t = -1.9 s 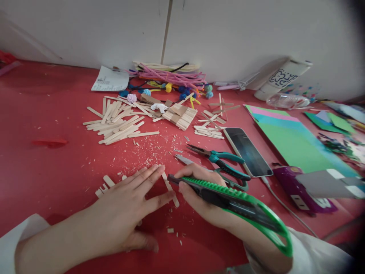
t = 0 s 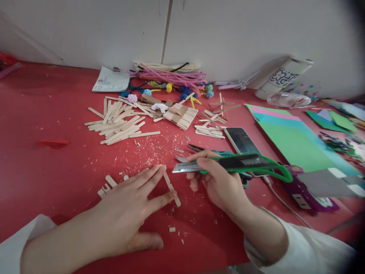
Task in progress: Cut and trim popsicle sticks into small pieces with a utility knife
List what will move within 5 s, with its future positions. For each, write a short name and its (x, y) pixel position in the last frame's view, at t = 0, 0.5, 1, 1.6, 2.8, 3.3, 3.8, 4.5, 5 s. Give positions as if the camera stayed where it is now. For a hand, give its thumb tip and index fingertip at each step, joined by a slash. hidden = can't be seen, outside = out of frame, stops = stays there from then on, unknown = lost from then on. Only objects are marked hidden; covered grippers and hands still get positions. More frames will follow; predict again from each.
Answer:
green utility knife: (234, 164) (223, 174) (218, 143) (208, 156) (202, 169) (197, 172) (198, 178) (205, 174) (204, 176)
wooden popsicle stick: (172, 188) (164, 177) (165, 167) (170, 170) (166, 139) (167, 140) (168, 145) stops
left hand: (159, 243)/(174, 197) (170, 181)/(155, 162) (165, 171)/(162, 169) (160, 169)/(162, 173) (174, 145)/(167, 149) (172, 147)/(165, 155) (171, 154)/(166, 160) (177, 148)/(164, 159) (175, 150)/(166, 157)
right hand: (194, 159)/(187, 163) (192, 163)/(190, 151) (209, 138)/(202, 121) (216, 129)/(210, 130) (185, 160)/(177, 153) (185, 161)/(178, 165) (185, 165)/(181, 173) (186, 161)/(183, 172) (187, 162)/(180, 170)

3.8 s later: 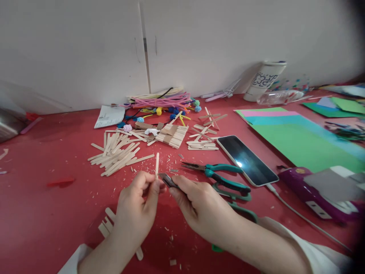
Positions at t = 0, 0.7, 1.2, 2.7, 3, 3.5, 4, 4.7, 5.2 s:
green utility knife: (188, 202) (192, 198) (192, 199) (192, 196) (192, 199) (192, 198) (198, 216) (192, 203) (191, 201)
left hand: (159, 180)/(157, 187) (161, 176)/(153, 187) (161, 177)/(156, 184) (161, 173)/(154, 178) (161, 176)/(155, 176) (162, 177)/(157, 180) (161, 179)/(159, 185) (161, 177)/(156, 179) (161, 177)/(157, 180)

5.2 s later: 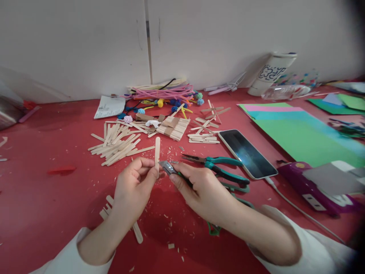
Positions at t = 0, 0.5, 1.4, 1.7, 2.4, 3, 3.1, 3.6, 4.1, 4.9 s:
green utility knife: (191, 190) (198, 207) (189, 191) (196, 185) (190, 183) (186, 181) (183, 181) (196, 188) (192, 182) (188, 187)
wooden popsicle stick: (157, 158) (157, 160) (156, 159) (156, 166) (157, 162) (161, 164) (161, 166) (157, 167) (153, 160) (158, 161)
left hand: (162, 167)/(157, 170) (160, 170)/(157, 174) (163, 166)/(158, 171) (152, 158)/(153, 166) (153, 164)/(154, 168) (157, 166)/(158, 172) (157, 166)/(157, 173) (161, 166)/(156, 170) (160, 165)/(162, 173) (164, 170)/(162, 184)
right hand: (173, 176)/(171, 184) (169, 175)/(168, 184) (167, 179)/(174, 184) (175, 174)/(184, 178) (176, 175)/(180, 182) (176, 178)/(179, 182) (177, 179)/(179, 184) (173, 174)/(185, 182) (175, 173)/(186, 181) (174, 179)/(180, 186)

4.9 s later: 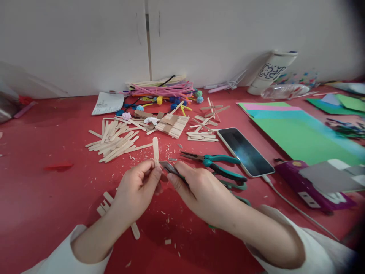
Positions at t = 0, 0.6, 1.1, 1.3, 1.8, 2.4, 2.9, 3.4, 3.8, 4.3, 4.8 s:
green utility knife: (185, 184) (188, 191) (199, 210) (200, 207) (188, 176) (189, 175) (190, 168) (189, 168) (188, 177) (197, 178) (196, 183)
wooden popsicle stick: (156, 158) (159, 160) (157, 160) (153, 157) (167, 161) (171, 168) (167, 162) (169, 165) (168, 163) (158, 166) (165, 193)
left hand: (162, 167)/(159, 181) (161, 169)/(156, 186) (161, 171)/(159, 188) (162, 168)/(161, 181) (164, 176)/(169, 185) (167, 183)/(168, 194) (167, 177)/(168, 186) (169, 179)/(167, 192) (170, 176)/(168, 189) (156, 162)/(151, 171) (156, 176)/(153, 173)
right hand: (171, 176)/(178, 183) (171, 177)/(179, 186) (167, 176)/(171, 189) (167, 171)/(171, 188) (173, 171)/(176, 176) (177, 173)/(186, 177) (177, 164)/(180, 168) (174, 166)/(178, 170) (174, 173)/(186, 179) (172, 164)/(185, 172) (181, 171)/(174, 161)

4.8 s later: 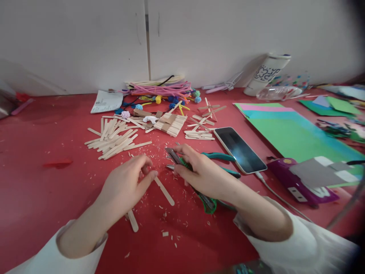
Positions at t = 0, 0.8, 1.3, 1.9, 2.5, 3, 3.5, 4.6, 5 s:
green utility knife: (193, 179) (201, 203) (208, 214) (201, 205) (203, 205) (203, 206) (203, 206) (211, 205) (208, 212)
left hand: (155, 172)/(152, 169) (161, 224)/(174, 195) (160, 219)/(173, 197) (168, 238)/(175, 195) (167, 238)/(174, 196) (168, 240)/(174, 194) (169, 237)/(176, 192) (170, 245)/(173, 195) (169, 251)/(176, 193)
right hand: (179, 167)/(172, 158) (186, 190)/(166, 183) (192, 197)/(170, 182) stops

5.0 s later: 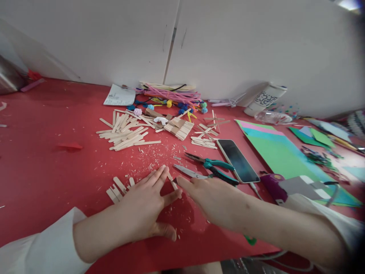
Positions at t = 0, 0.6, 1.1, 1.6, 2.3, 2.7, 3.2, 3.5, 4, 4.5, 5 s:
green utility knife: (211, 209) (215, 210) (211, 208) (210, 207) (213, 209) (215, 210) (211, 209) (216, 209) (217, 205) (213, 207) (212, 184)
left hand: (173, 240)/(181, 190) (178, 245)/(179, 191) (175, 245)/(179, 192) (174, 243)/(179, 190) (176, 248)/(179, 192) (175, 243)/(179, 192) (174, 246)/(179, 190) (175, 246)/(181, 190) (176, 244)/(181, 189) (176, 245)/(179, 190) (176, 222)/(177, 188)
right hand: (202, 201)/(180, 188) (186, 188)/(182, 189) (189, 191)/(178, 186) (193, 191)/(178, 182) (190, 190)/(179, 188) (185, 186)/(180, 187) (197, 199)/(177, 183) (187, 186)/(178, 187) (185, 184)/(182, 186) (191, 187)/(182, 178) (199, 168)/(190, 152)

